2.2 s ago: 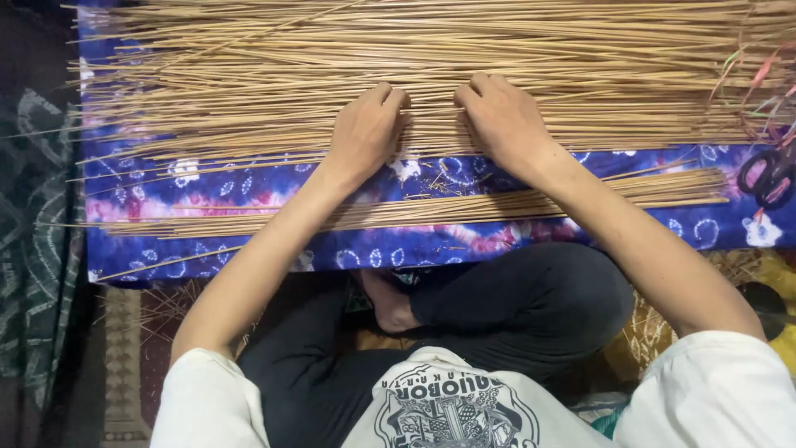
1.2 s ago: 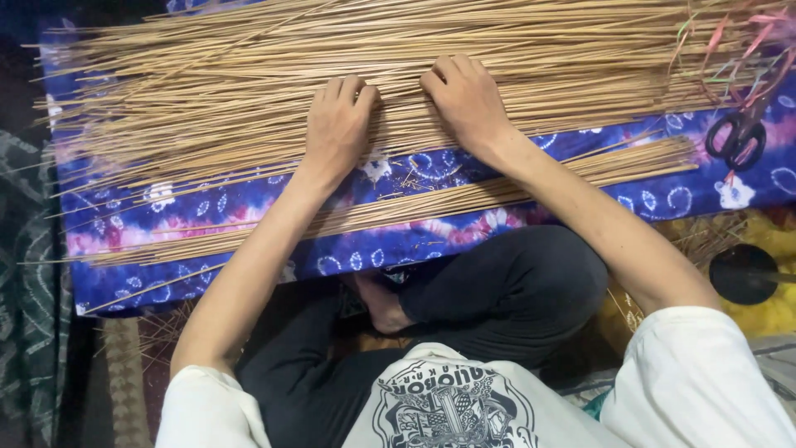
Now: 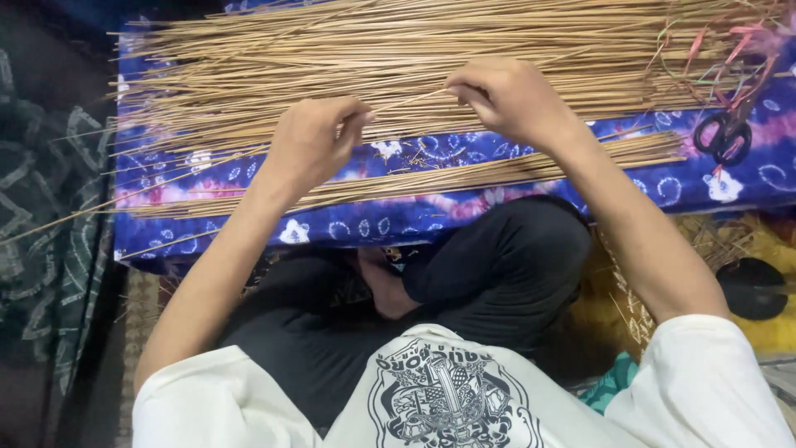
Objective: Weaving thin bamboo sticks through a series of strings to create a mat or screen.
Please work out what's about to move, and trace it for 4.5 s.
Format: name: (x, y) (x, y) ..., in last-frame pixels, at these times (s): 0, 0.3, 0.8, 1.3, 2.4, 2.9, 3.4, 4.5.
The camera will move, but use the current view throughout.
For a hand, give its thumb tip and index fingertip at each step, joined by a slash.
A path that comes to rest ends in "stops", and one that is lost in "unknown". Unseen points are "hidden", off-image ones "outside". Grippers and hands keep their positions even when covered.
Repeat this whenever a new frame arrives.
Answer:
thin bamboo stick: (249, 154) (230, 157) (218, 173) (217, 180) (226, 203) (217, 231) (223, 228) (225, 220)
left hand: (365, 117)/(369, 116) (369, 119)/(369, 118) (383, 134)/(378, 135) (390, 138)/(389, 132) (386, 134)/(376, 137) (384, 128)/(376, 134) (386, 134)/(390, 146) (381, 135)/(384, 147)
right hand: (460, 93)/(451, 86) (445, 96)/(442, 93) (437, 122)/(435, 119) (439, 124)/(435, 125) (436, 117)/(432, 100) (438, 96)/(432, 89) (465, 67)/(457, 92) (471, 70)/(468, 74)

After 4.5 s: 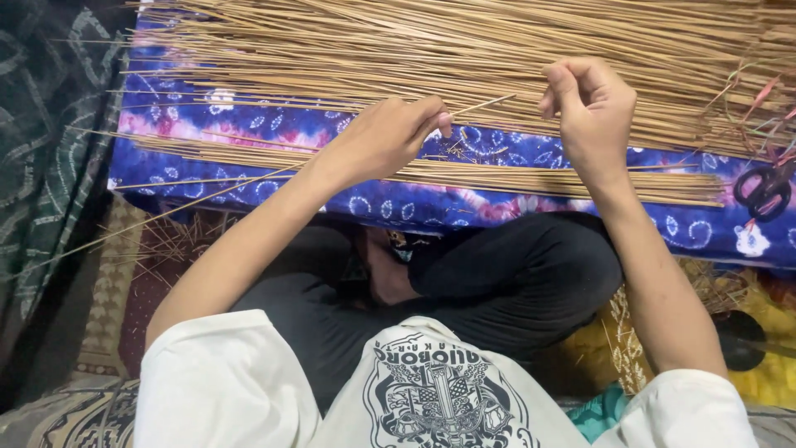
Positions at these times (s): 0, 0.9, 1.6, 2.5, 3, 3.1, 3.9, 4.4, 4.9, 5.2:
thin bamboo stick: (261, 177) (257, 181) (237, 162) (208, 165) (203, 145) (201, 147) (243, 130) (244, 131) (229, 116) (247, 120)
left hand: (444, 120)/(441, 132) (454, 127)/(443, 139) (445, 127)/(442, 136) (429, 125)/(432, 137) (424, 123)/(427, 143) (423, 118)/(418, 131) (435, 123)/(435, 128) (439, 124)/(437, 127) (427, 118)/(430, 123) (423, 121)/(434, 122)
right hand: (552, 70)/(548, 73) (503, 109)/(507, 91) (494, 120)/(489, 115) (498, 116)/(491, 117) (483, 127)/(473, 124) (489, 121)/(480, 123) (491, 130)/(477, 125) (489, 124)/(480, 123) (505, 123)/(492, 124) (500, 124)/(487, 120)

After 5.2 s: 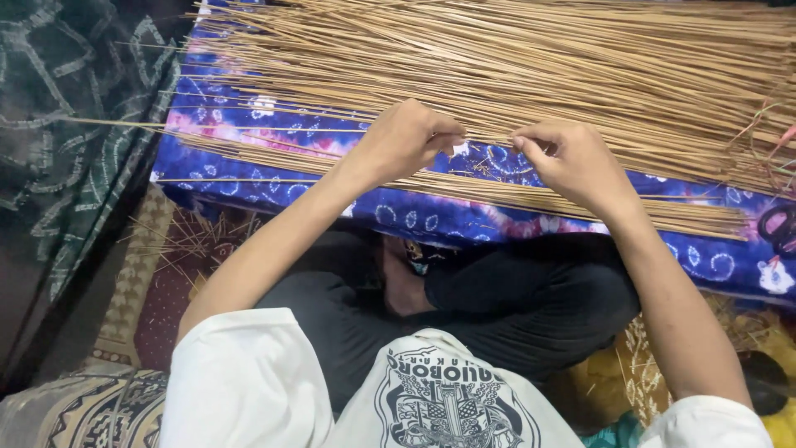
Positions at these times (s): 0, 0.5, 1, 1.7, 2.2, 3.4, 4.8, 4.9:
thin bamboo stick: (289, 129) (286, 138) (292, 137) (317, 140) (331, 152) (341, 151) (456, 151) (460, 147)
left hand: (452, 141)/(463, 143) (459, 153)/(466, 159) (463, 148)/(468, 154) (458, 151)/(463, 156) (460, 158)/(466, 166) (457, 162)/(467, 166) (442, 155)/(447, 163) (440, 152)/(445, 158)
right hand: (527, 149)/(514, 145) (517, 153)/(503, 150) (515, 154)/(506, 147) (514, 154)/(503, 154) (498, 161)/(489, 160) (496, 167)/(482, 164) (482, 162)/(469, 158) (488, 159)/(473, 155)

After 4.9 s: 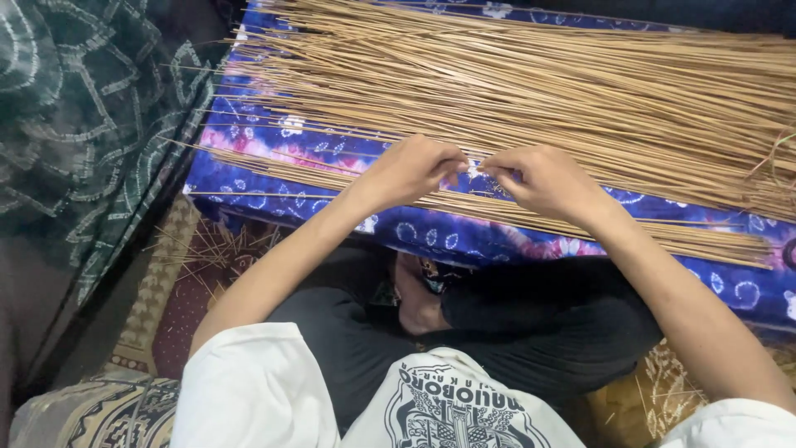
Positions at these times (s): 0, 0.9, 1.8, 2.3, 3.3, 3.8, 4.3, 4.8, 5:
thin bamboo stick: (475, 165) (476, 178) (479, 153) (476, 154) (457, 150) (434, 143) (403, 143) (368, 132) (328, 125)
left hand: (456, 170)/(461, 176) (464, 177)/(466, 189) (460, 149)/(468, 110) (465, 149)/(483, 153) (439, 141)/(454, 146) (437, 131)/(453, 134) (460, 147)/(475, 151) (443, 136)/(459, 140) (451, 137)/(467, 140)
right hand: (502, 178)/(488, 175) (492, 187)/(483, 186) (511, 155)/(502, 153) (500, 164)/(486, 163) (506, 158)/(497, 152) (513, 156)/(504, 152) (496, 167)/(486, 161) (513, 161)/(502, 153) (510, 157)/(499, 152)

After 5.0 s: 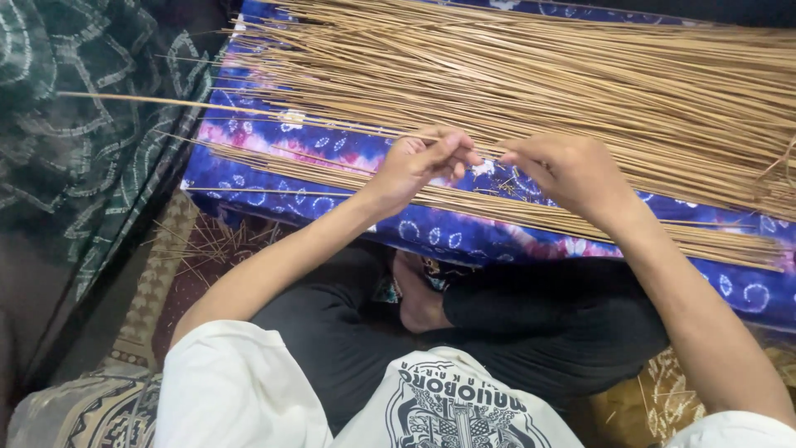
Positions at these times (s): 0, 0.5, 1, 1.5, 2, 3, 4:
thin bamboo stick: (330, 123) (316, 146) (287, 141) (261, 140) (259, 137) (263, 152) (257, 128)
left hand: (454, 136)/(471, 139) (458, 138)/(476, 149) (479, 161)/(500, 164) (465, 138)/(489, 145) (479, 153)/(498, 154) (492, 171)/(509, 168) (497, 159)/(508, 155)
right hand: (514, 157)/(503, 152) (524, 151)/(519, 149) (516, 167)/(510, 163) (540, 152)/(540, 146) (526, 163)/(527, 159) (524, 174)/(525, 171) (538, 164)/(533, 169)

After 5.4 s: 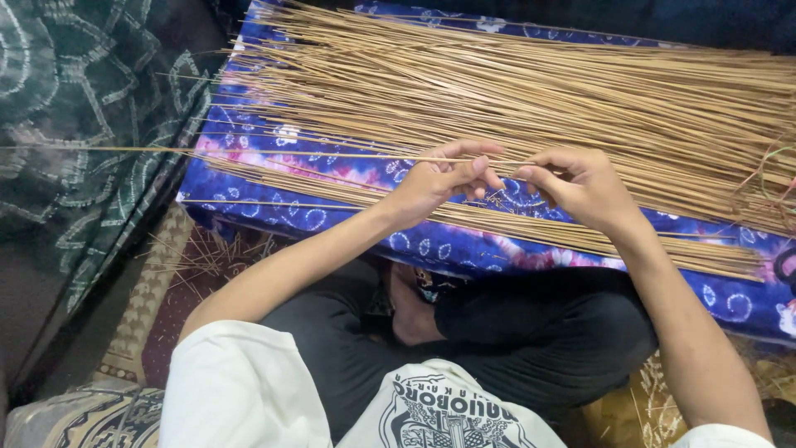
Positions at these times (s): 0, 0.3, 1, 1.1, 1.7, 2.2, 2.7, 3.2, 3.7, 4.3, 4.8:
thin bamboo stick: (267, 152) (271, 147) (276, 177) (278, 182) (301, 168) (277, 183) (282, 170) (317, 171) (322, 166) (358, 167) (375, 172)
left hand: (484, 159)/(501, 145) (500, 205)/(514, 201) (466, 164)/(490, 156) (464, 159)/(486, 151) (457, 167)/(469, 159) (466, 179)/(480, 171) (465, 168)/(468, 166) (476, 173)/(472, 175) (471, 182)/(469, 184) (476, 179)/(470, 184) (474, 174)/(468, 178)
right hand: (529, 174)/(522, 175) (534, 167)/(525, 174) (533, 157)/(528, 156) (551, 143)/(550, 142) (540, 167)/(519, 161) (511, 176)/(498, 175) (525, 175)/(516, 171) (518, 179)/(509, 176) (508, 190)/(499, 188) (508, 193)/(499, 183) (515, 182)/(506, 177)

